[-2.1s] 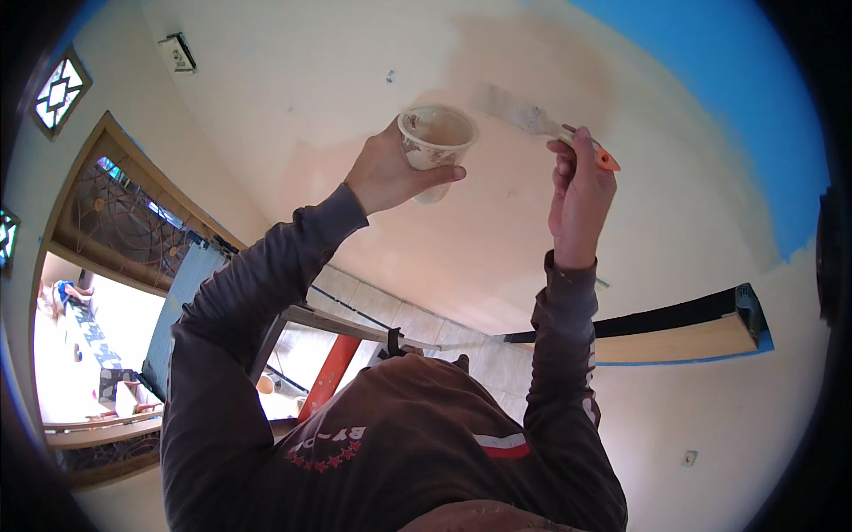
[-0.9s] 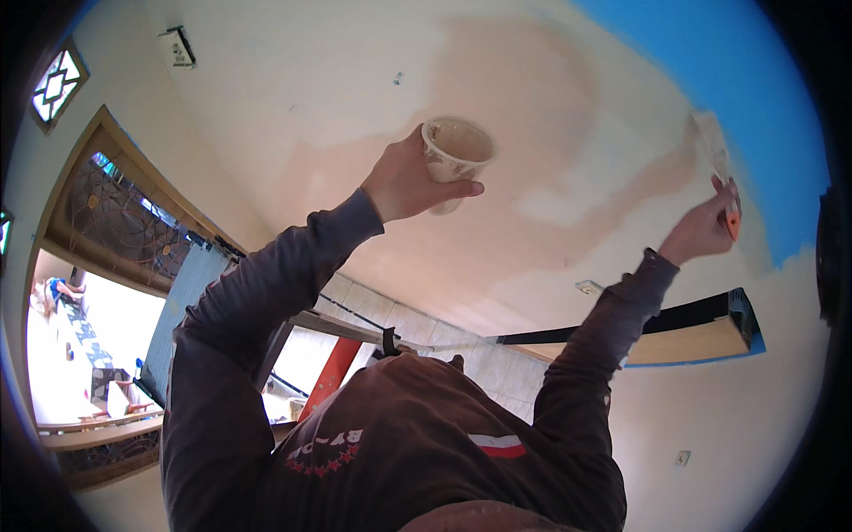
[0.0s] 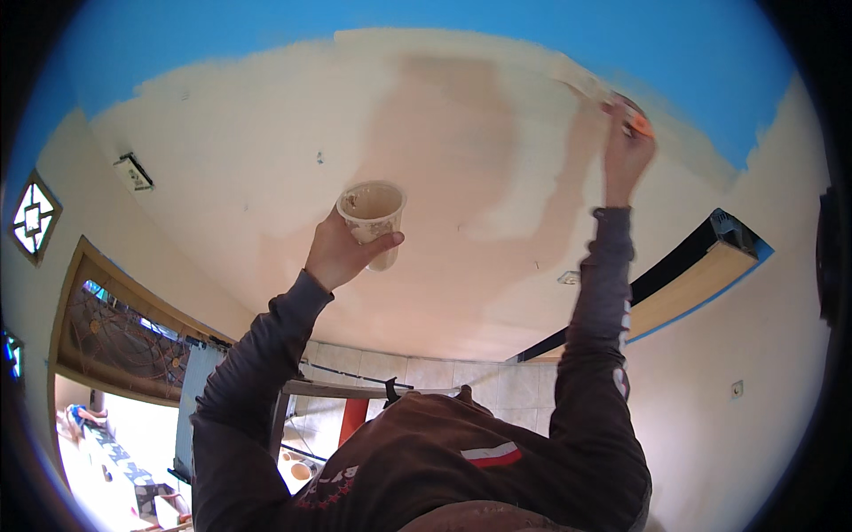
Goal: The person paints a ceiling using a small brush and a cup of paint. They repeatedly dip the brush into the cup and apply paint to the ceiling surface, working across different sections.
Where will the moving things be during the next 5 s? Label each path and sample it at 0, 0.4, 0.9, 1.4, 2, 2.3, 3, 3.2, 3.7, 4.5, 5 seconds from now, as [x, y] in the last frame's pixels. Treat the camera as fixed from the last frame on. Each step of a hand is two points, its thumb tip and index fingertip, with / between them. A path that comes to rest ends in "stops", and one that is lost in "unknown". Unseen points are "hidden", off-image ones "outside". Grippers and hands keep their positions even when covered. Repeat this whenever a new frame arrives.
paintbrush with orange-tipped handle: [608, 101] [686, 155] [353, 64] [500, 57] [719, 173] [667, 119] [667, 122] [719, 167] [743, 187] [709, 160] [739, 184]
right hand: [619, 104]/[616, 97] [696, 163]/[692, 154] [367, 81]/[351, 70] [514, 74]/[500, 61] [722, 182]/[720, 168] [671, 125]/[673, 111] [675, 131]/[675, 122] [727, 176]/[725, 168] [742, 188]/[747, 186] [716, 171]/[713, 163] [739, 184]/[743, 183]

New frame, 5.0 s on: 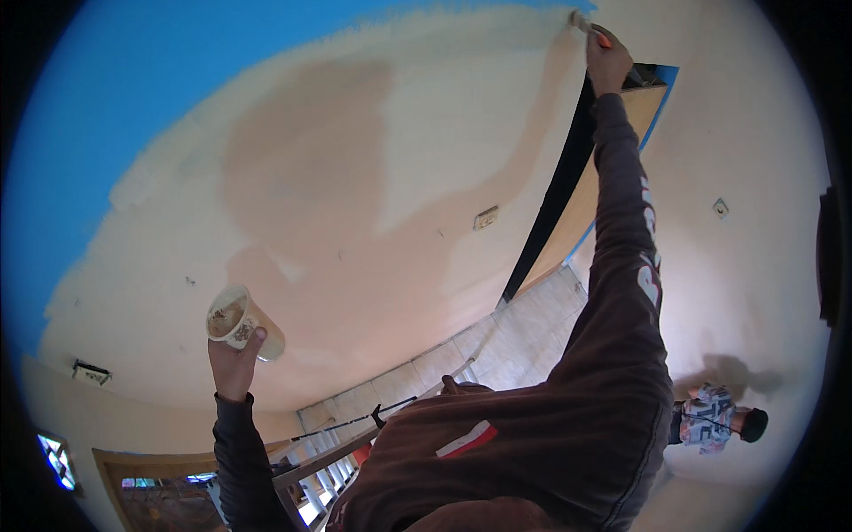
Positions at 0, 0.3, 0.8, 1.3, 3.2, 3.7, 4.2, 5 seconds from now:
plastic cup of paint: [241, 322] [243, 323] [242, 321] [241, 325] [243, 323] [243, 323] [243, 320] [246, 305]
paintbrush with orange-tipped handle: [591, 31] [419, 65] [291, 101] [601, 38] [602, 39] [494, 62] [589, 62] [467, 229]
right hand: [591, 30]/[595, 26] [414, 70]/[416, 60] [294, 107]/[290, 96] [609, 40]/[608, 32] [605, 42]/[607, 36] [502, 71]/[502, 59] [589, 65]/[593, 60] [471, 246]/[476, 224]

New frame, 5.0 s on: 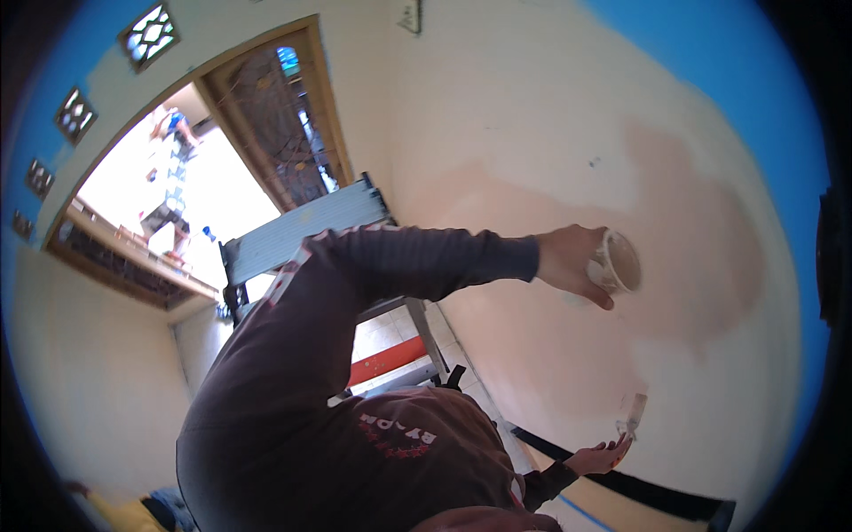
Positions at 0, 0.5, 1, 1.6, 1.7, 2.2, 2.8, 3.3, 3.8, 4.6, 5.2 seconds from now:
paintbrush with orange-tipped handle: [630, 431] [627, 447] [615, 438] [606, 413] [605, 413] [604, 404] [595, 397] [596, 399] [593, 396] [597, 402] [647, 426]
right hand: [616, 437]/[631, 438] [624, 465]/[623, 458] [613, 453]/[614, 448] [606, 429]/[607, 423] [605, 428]/[607, 420] [604, 421]/[607, 411] [595, 411]/[597, 404] [591, 416]/[597, 407] [586, 413]/[595, 403] [582, 419]/[598, 411] [618, 444]/[647, 441]

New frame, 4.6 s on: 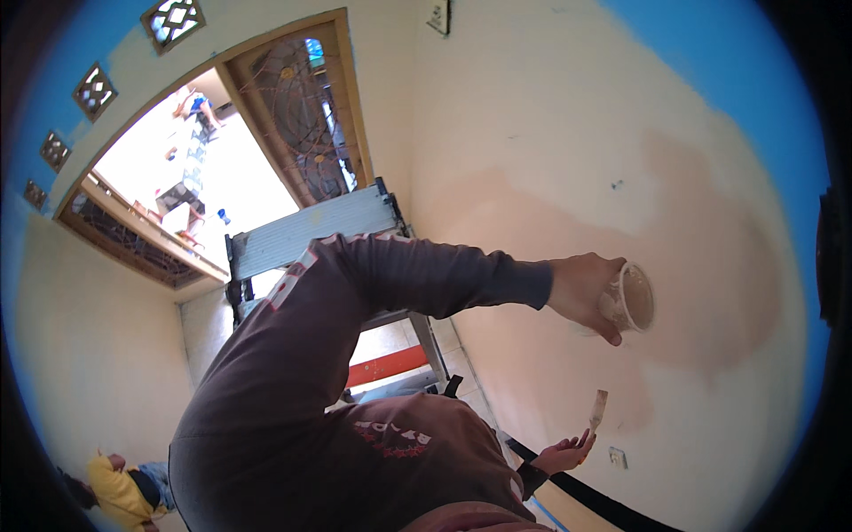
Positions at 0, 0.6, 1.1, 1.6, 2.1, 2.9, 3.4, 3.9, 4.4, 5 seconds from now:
plastic cup of paint: [627, 298] [627, 298] [622, 303] [626, 312] [619, 304] [613, 293] [610, 287] [606, 283] stops
paintbrush with orange-tipped handle: [594, 424] [640, 455] [763, 325] [742, 136] hidden [801, 376] hidden hidden hidden hidden
left hand: [611, 343]/[622, 284] [613, 341]/[627, 282] [613, 341]/[631, 281] [616, 344]/[636, 287] [613, 341]/[632, 289] [606, 327]/[624, 286] [604, 320]/[620, 281] [598, 311]/[615, 280] stops
right hand: [577, 441]/[594, 434] [609, 470]/[638, 470] [768, 331]/[775, 321] [743, 141]/[748, 138] unknown

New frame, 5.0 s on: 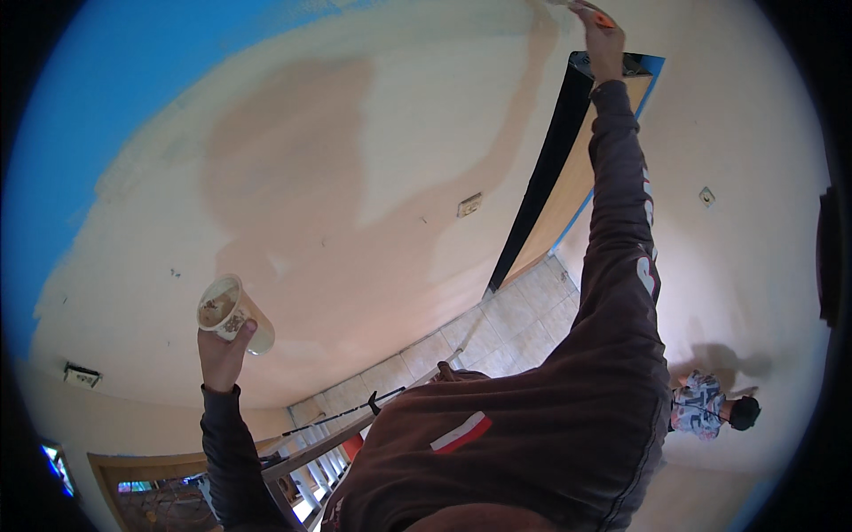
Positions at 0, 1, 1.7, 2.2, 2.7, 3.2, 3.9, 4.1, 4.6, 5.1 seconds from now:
paintbrush with orange-tipped handle: [582, 9] [587, 13] [553, 7] outside [600, 14] [433, 10] [594, 10] [571, 5] [326, 40] [245, 52]
left hand: [251, 322]/[231, 296] [249, 321]/[231, 301] [252, 325]/[231, 299] [252, 326]/[233, 300] [250, 325]/[231, 304] [249, 323]/[230, 302] [252, 323]/[235, 301] [254, 321]/[235, 298] [258, 323]/[234, 294] [269, 318]/[240, 288]
right hand: [581, 8]/[579, 1] [587, 15]/[590, 10] [551, 9]/[552, 2] outside [602, 15]/[605, 12] [441, 14]/[440, 0] [599, 11]/[601, 9] [572, 7]/[575, 4] [324, 51]/[321, 36] [253, 49]/[253, 34]

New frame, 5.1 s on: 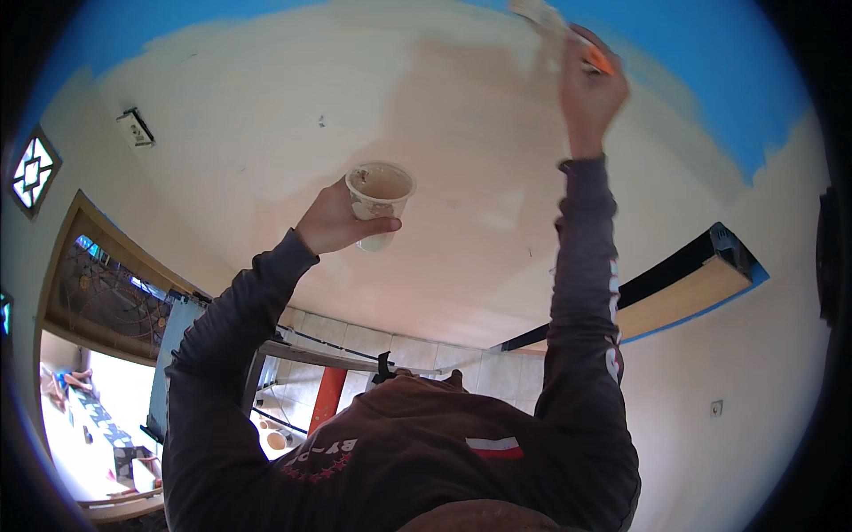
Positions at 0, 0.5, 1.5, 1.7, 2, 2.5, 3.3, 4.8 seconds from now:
plastic cup of paint: [379, 198] [381, 198] [358, 185] [346, 190] [353, 194] [354, 201] [365, 195] [376, 211]
paintbrush with orange-tipped handle: [563, 33] [677, 119] [629, 82] [518, 47] [465, 9] [703, 131] [493, 120] [392, 181]
left hand: [399, 225]/[386, 181] [399, 227]/[382, 180] [372, 213]/[372, 170] [359, 219]/[361, 175] [363, 227]/[365, 179] [361, 235]/[364, 190] [377, 230]/[369, 174] [374, 256]/[382, 190]
right hand: [572, 38]/[577, 28] [679, 123]/[685, 116] [623, 84]/[630, 74] [512, 48]/[516, 33] [466, 18]/[468, 8] [713, 137]/[713, 131] [510, 117]/[501, 111] [396, 173]/[400, 169]

